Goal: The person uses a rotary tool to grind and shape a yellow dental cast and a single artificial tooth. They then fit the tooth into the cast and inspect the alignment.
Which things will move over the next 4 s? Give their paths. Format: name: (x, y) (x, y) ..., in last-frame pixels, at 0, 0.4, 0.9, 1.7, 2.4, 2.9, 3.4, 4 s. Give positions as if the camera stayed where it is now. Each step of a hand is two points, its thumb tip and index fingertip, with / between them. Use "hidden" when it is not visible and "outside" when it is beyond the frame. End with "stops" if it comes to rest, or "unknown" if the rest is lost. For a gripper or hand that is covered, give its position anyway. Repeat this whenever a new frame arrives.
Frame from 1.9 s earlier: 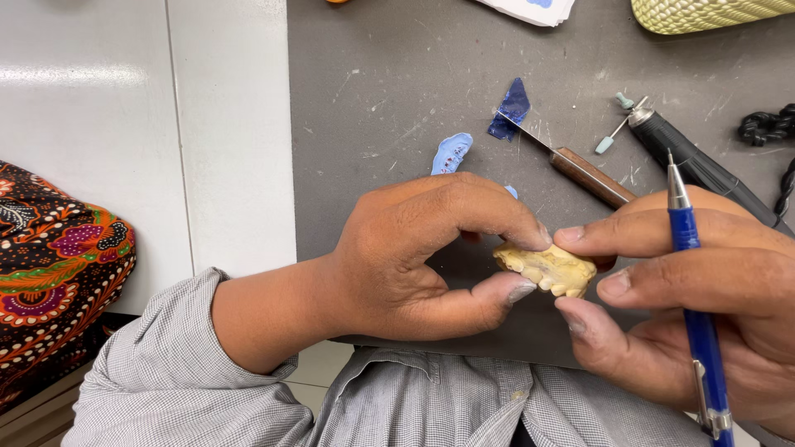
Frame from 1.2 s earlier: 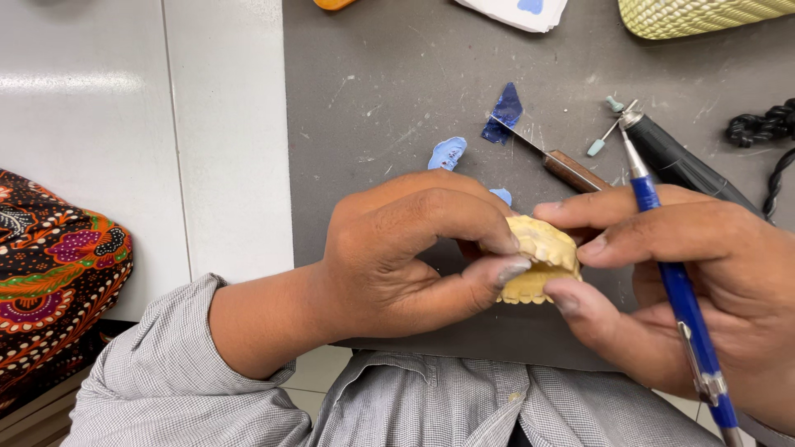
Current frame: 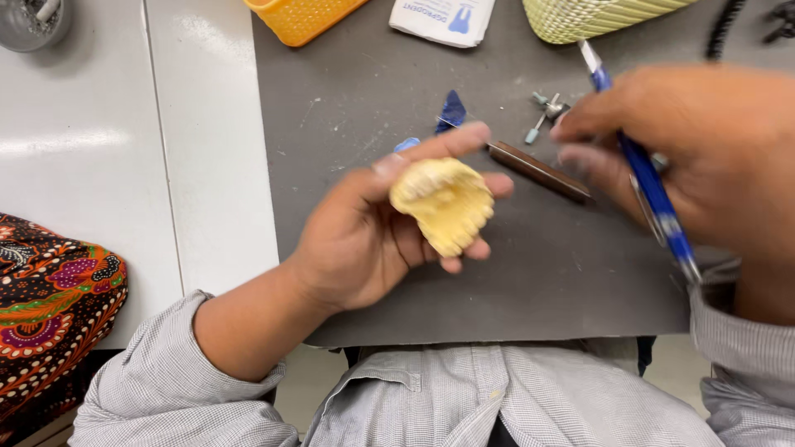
yellow dental cast: (443, 204) (414, 182) (416, 187) (407, 188) (399, 180) (411, 178) (431, 185) (443, 192)
blue mechanical pencil: (641, 168) (548, 75) stops
black rotary tool: (565, 117) (565, 117) (597, 123) (656, 105) (623, 165) (600, 207) (547, 245) hidden
left hand: (392, 156)/(474, 133) (403, 169)/(452, 124) (414, 177)/(459, 143) (401, 180)/(447, 145) (392, 176)/(430, 142) (409, 183)/(435, 144) (432, 196)/(446, 140) (442, 207)/(456, 147)
right hand: (552, 152)/(549, 115) (675, 92)/(627, 66) (611, 155)/(617, 111) (664, 104)/(625, 102) (708, 116)/(690, 77) (559, 207)/(556, 134) (535, 298)/(541, 229) (728, 176)/(714, 150)

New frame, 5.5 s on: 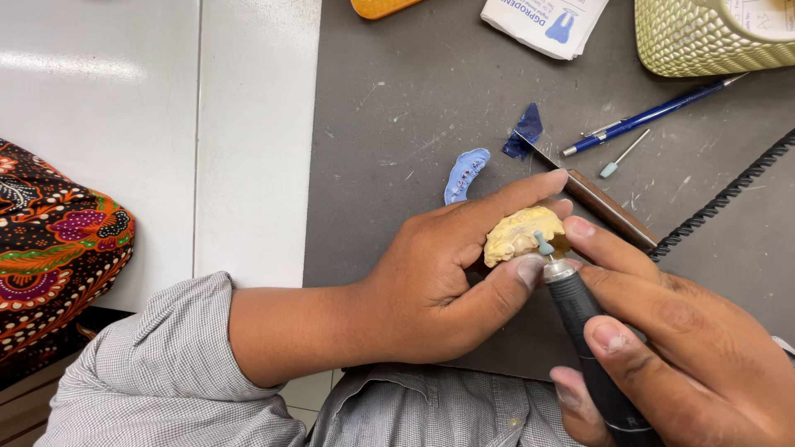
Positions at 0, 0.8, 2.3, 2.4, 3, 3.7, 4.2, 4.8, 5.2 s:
yellow dental cast: (524, 237) (527, 245) (516, 249) (518, 251) (518, 251) (517, 254) stops
black rotary tool: (594, 348) (594, 349) (591, 355) (593, 354) (582, 354) stops
left hand: (529, 268)/(546, 180) (533, 262)/(559, 198) (521, 271)/(548, 220) (523, 272)/(547, 219) (520, 274)/(542, 213) (522, 279)/(539, 216) (520, 280)/(541, 217) stops
right hand: (550, 370)/(592, 308) (556, 377)/(593, 312) (556, 386)/(581, 317) (556, 385)/(580, 322) (603, 355)/(587, 285) (566, 377)/(563, 331) (576, 374)/(564, 326) (589, 367)/(579, 322) (594, 361)/(578, 298)

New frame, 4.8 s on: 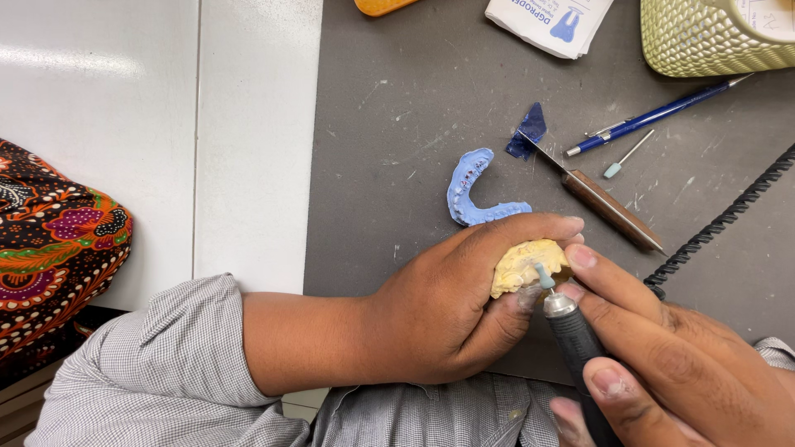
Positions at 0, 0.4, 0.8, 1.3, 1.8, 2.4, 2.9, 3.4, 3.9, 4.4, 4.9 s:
right hand: (597, 377)/(589, 331) (602, 370)/(588, 304) (605, 371)/(589, 316) (607, 360)/(593, 300) (605, 361)/(591, 296) (604, 360)/(593, 301) (581, 371)/(583, 310) (573, 373)/(579, 322) (600, 354)/(595, 300) (591, 357)/(588, 303) (598, 359)/(593, 305)

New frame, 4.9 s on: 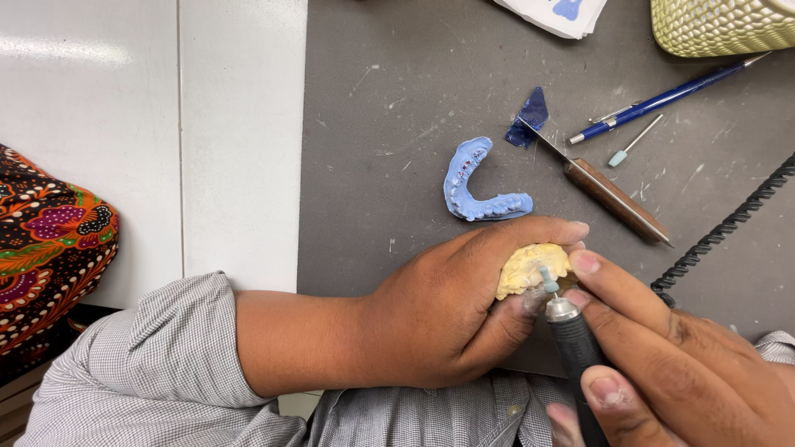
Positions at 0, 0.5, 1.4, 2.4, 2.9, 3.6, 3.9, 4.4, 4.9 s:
right hand: (597, 359)/(594, 303) (595, 352)/(593, 301) (597, 359)/(597, 303) (592, 362)/(590, 308) (576, 370)/(572, 316) (610, 354)/(605, 305) (608, 355)/(603, 307) (617, 355)/(610, 307) (621, 366)/(620, 317)

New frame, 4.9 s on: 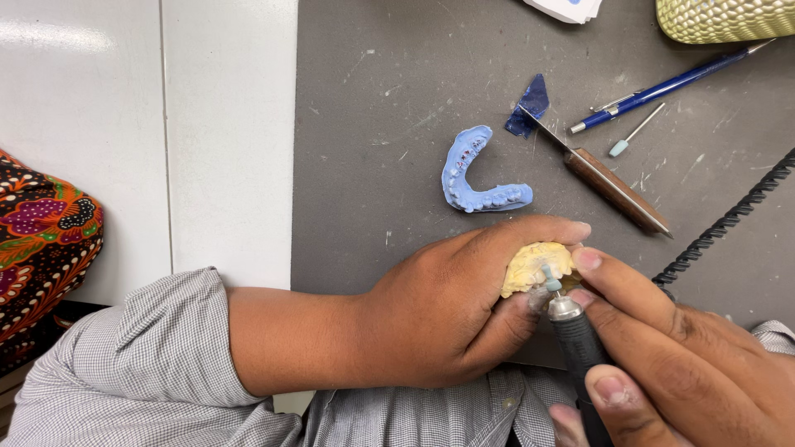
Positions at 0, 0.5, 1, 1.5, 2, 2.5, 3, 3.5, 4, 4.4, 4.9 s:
yellow dental cast: (538, 267) (527, 274) (527, 281) (535, 273) stops
black rotary tool: (589, 365) (691, 376) (710, 375) (609, 379) (599, 371) (599, 370) (597, 369) (595, 373) (600, 374) (605, 376) (600, 371)
left hand: (540, 296)/(559, 230) (527, 297)/(547, 232) (528, 308)/(547, 244) (539, 303)/(552, 230) (541, 296)/(552, 228) (542, 299)/(552, 226) (543, 298)/(555, 229) (546, 297)/(558, 231) (552, 302)/(561, 233) (551, 299)/(562, 232) (549, 295)/(563, 228)
right hand: (619, 364)/(617, 314) (665, 343)/(580, 297) (674, 326)/(619, 281) (611, 419)/(619, 367) (625, 379)/(610, 315) (623, 367)/(606, 308) (619, 361)/(605, 302) (615, 365)/(606, 302) (595, 377)/(604, 322) (603, 388)/(606, 322) (603, 372)/(608, 311)

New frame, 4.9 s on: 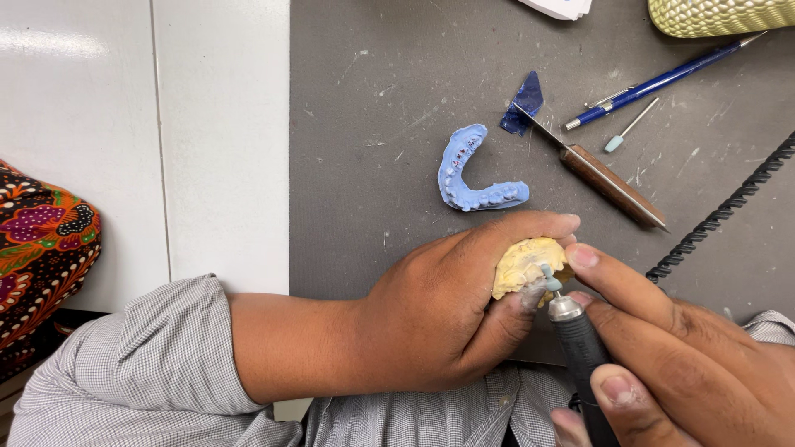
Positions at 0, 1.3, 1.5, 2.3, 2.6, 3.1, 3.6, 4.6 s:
left hand: (538, 291)/(551, 223) (534, 275)/(545, 227) (533, 273)/(543, 227) (531, 279)/(539, 224) (528, 285)/(539, 224) (531, 289)/(541, 222) (533, 295)/(546, 225) (528, 289)/(538, 222)
right hand: (592, 366)/(597, 305) (552, 385)/(564, 328) (543, 393)/(567, 330) (552, 388)/(571, 333) (565, 379)/(568, 327) (586, 366)/(585, 311) (561, 399)/(580, 340) (570, 382)/(574, 332)

